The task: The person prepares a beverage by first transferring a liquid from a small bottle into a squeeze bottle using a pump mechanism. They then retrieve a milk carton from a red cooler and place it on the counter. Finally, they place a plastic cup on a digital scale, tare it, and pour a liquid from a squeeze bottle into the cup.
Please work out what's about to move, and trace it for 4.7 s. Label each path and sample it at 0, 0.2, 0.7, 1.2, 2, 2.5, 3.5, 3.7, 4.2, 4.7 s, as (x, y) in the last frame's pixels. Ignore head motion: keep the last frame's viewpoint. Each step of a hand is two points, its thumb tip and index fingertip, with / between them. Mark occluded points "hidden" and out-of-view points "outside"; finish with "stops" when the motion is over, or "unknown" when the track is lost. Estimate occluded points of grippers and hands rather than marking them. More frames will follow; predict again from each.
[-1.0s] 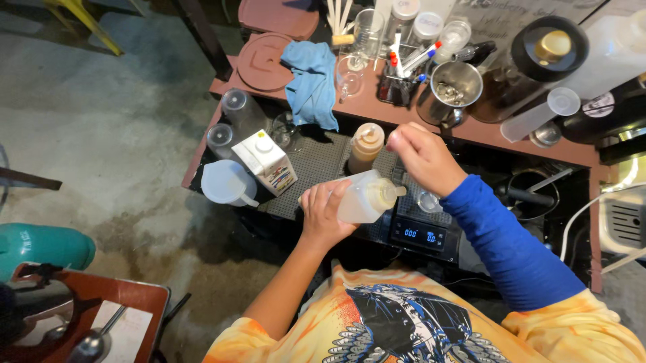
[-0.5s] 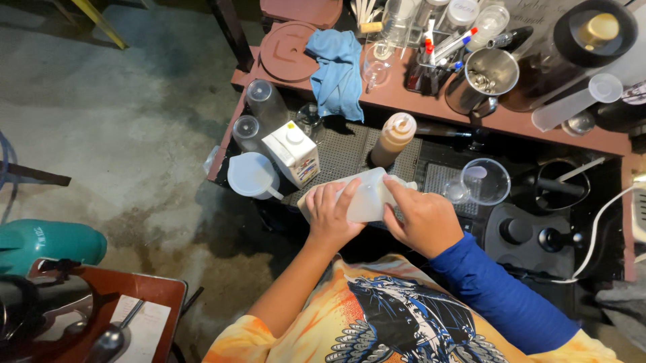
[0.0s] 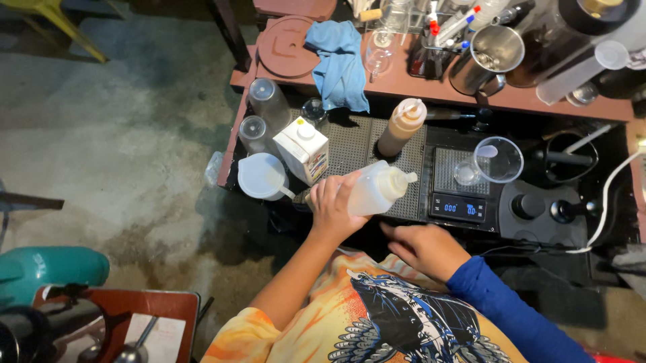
large translucent squeeze bottle with cream-colored liquid: (361, 194) (370, 192) (391, 179) (402, 171) (417, 165) (434, 177) (445, 142) (449, 139) stops
left hand: (373, 206)/(357, 171) (381, 206)/(363, 169) (404, 194)/(381, 158) (410, 187)/(390, 152) (419, 185)/(393, 150) (429, 200)/(434, 153) (448, 155)/(489, 124) (457, 146)/(489, 122) stops
right hand: (394, 255)/(401, 240) (415, 241)/(415, 228) (389, 157)/(419, 162) (406, 143)/(434, 152) (438, 142)/(457, 136) (501, 144)/(499, 140) (513, 144)/(508, 136) (514, 145)/(509, 136) stops

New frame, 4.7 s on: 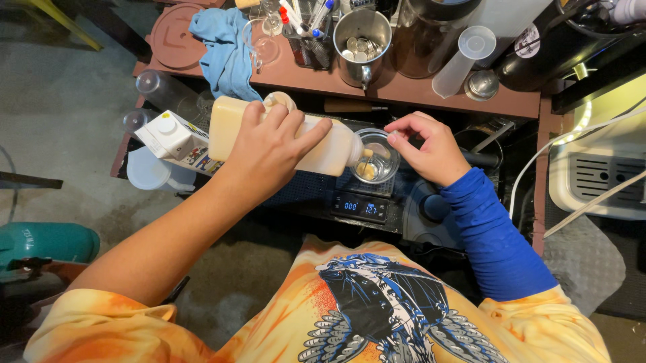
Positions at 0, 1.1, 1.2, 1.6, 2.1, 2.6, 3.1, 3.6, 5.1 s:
large translucent squeeze bottle with cream-colored liquid: (283, 138) (281, 139) (281, 139) (282, 141) (280, 145) (281, 149) (283, 152) stops
left hand: (296, 145)/(326, 118) (292, 148)/(324, 119) (292, 149)/(324, 120) (291, 165)/(324, 119) (293, 170)/(318, 120) (292, 171)/(316, 124) (296, 177)/(314, 124) (301, 184)/(311, 123) (298, 189)/(300, 127)
right hand: (392, 140)/(390, 130) (389, 140)/(388, 131) (389, 139)/(388, 131) (389, 139)/(389, 124) (391, 136)/(389, 124) (390, 140)/(388, 129) (389, 140)/(386, 129) (388, 142)/(385, 129) (379, 147)/(374, 137)

